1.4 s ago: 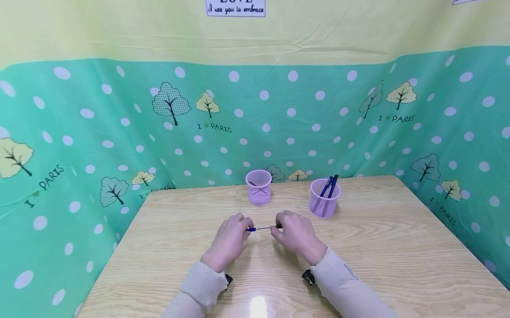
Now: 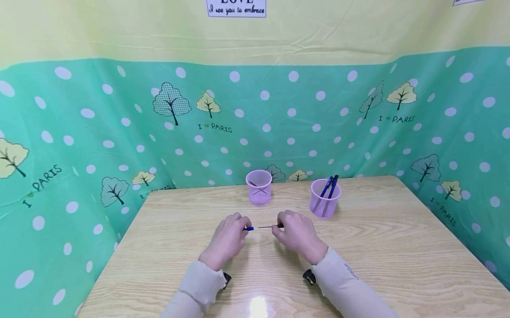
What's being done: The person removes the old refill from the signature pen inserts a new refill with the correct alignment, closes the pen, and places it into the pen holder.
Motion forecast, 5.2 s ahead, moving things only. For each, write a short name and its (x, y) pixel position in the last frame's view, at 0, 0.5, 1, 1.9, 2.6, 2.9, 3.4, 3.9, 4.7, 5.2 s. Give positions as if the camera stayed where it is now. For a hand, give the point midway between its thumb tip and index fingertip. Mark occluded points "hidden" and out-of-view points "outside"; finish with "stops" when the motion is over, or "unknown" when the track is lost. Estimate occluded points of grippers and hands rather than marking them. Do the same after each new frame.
blue pen barrel: (248, 229) (247, 228) (247, 231) (244, 239) (245, 243) stops
left hand: (245, 232) (244, 231) (243, 234) (240, 242) (238, 246) (238, 246) (239, 245) (239, 244) (246, 233) (248, 231)

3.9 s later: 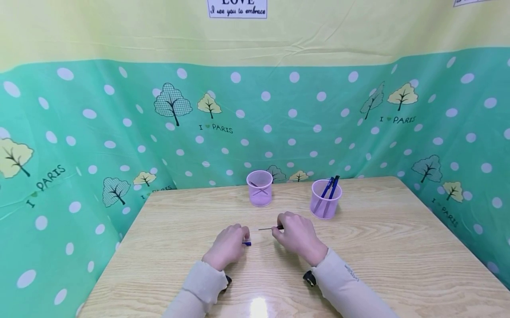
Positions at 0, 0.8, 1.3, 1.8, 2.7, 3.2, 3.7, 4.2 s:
left hand: (240, 244) (246, 234) (249, 231) (251, 230) (251, 232) (252, 234) stops

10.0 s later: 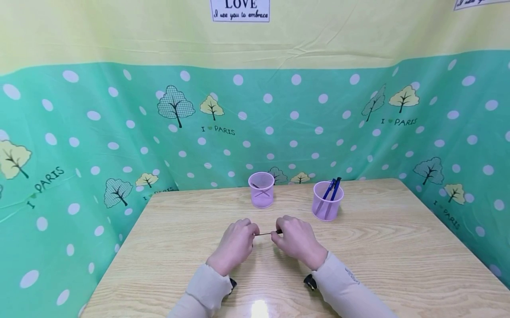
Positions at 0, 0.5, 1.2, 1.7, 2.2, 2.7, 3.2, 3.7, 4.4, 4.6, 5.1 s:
thin pen refill: (265, 233) (263, 233) (261, 232) (258, 232) (256, 230) (252, 231) stops
left hand: (251, 236) (250, 236) (249, 235) (247, 234) (245, 234) (241, 235) stops

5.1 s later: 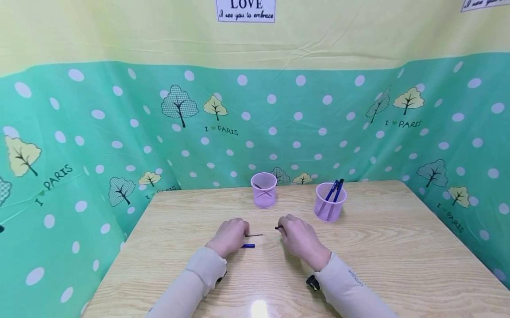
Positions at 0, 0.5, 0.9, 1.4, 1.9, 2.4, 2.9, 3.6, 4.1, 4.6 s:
left hand: (240, 237) (239, 232) (237, 226) (243, 217) (245, 206) (251, 198) (255, 193) (261, 196) (265, 198) (268, 194)

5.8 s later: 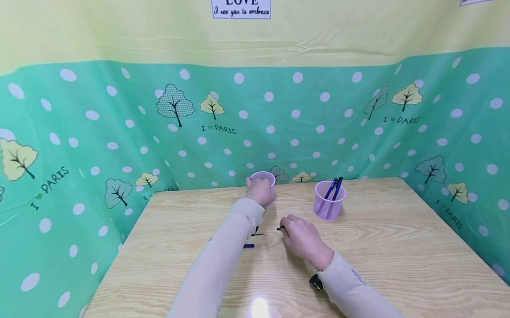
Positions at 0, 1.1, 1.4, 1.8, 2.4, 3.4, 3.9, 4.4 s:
left hand: (268, 192) (268, 191) (264, 191) (262, 190) (263, 186) (265, 178) stops

